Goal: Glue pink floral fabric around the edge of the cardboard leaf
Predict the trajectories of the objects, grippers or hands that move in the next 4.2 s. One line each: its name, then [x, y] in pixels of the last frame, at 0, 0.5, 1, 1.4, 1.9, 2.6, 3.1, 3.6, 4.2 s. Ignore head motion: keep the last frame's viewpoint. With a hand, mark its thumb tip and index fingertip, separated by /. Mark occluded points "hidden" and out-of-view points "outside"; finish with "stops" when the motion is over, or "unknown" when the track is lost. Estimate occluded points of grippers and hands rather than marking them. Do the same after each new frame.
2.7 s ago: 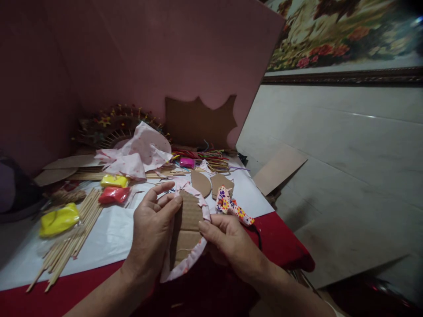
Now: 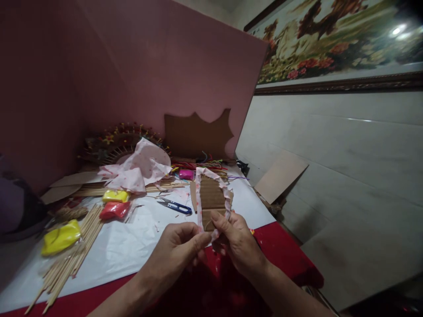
cardboard leaf covered in pink floral fabric: [212, 203] [208, 248] [208, 250] [207, 249] [211, 254] [214, 256] [209, 265] stops
left hand: [213, 230]/[207, 254] [190, 208]/[193, 229] [193, 212]/[194, 231] [207, 229]/[207, 222] [187, 209]/[196, 207] [197, 217]/[197, 227] [204, 222]/[200, 238] [207, 224]/[207, 241] [211, 242]/[205, 243]
right hand: [213, 212]/[214, 234] [213, 254]/[213, 276] [212, 252]/[218, 278] [211, 252]/[216, 280] [217, 257]/[216, 279] [219, 259]/[214, 275] [216, 267]/[224, 284] [218, 263]/[234, 282] [216, 260]/[236, 265]

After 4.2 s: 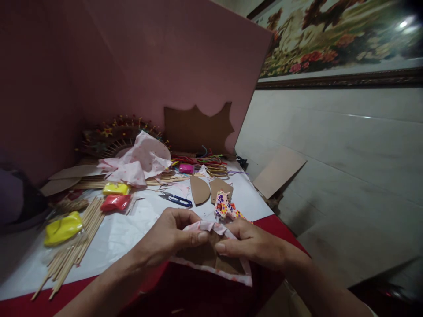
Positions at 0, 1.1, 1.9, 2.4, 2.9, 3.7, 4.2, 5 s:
cardboard leaf covered in pink floral fabric: [210, 252] [208, 216] [206, 209] [210, 226] [207, 228] stops
left hand: [212, 232]/[206, 233] [193, 215]/[194, 193] [190, 200]/[196, 227] [215, 236]/[220, 215] [217, 242]/[225, 223] [219, 241]/[224, 225] [224, 241]/[228, 231] [223, 242]/[234, 227]
right hand: [217, 249]/[236, 253] [229, 219]/[230, 227] [226, 208]/[216, 198] [218, 234]/[225, 242] [219, 234]/[210, 227] [224, 233]/[213, 226] [218, 238]/[209, 227] [214, 221]/[219, 222]

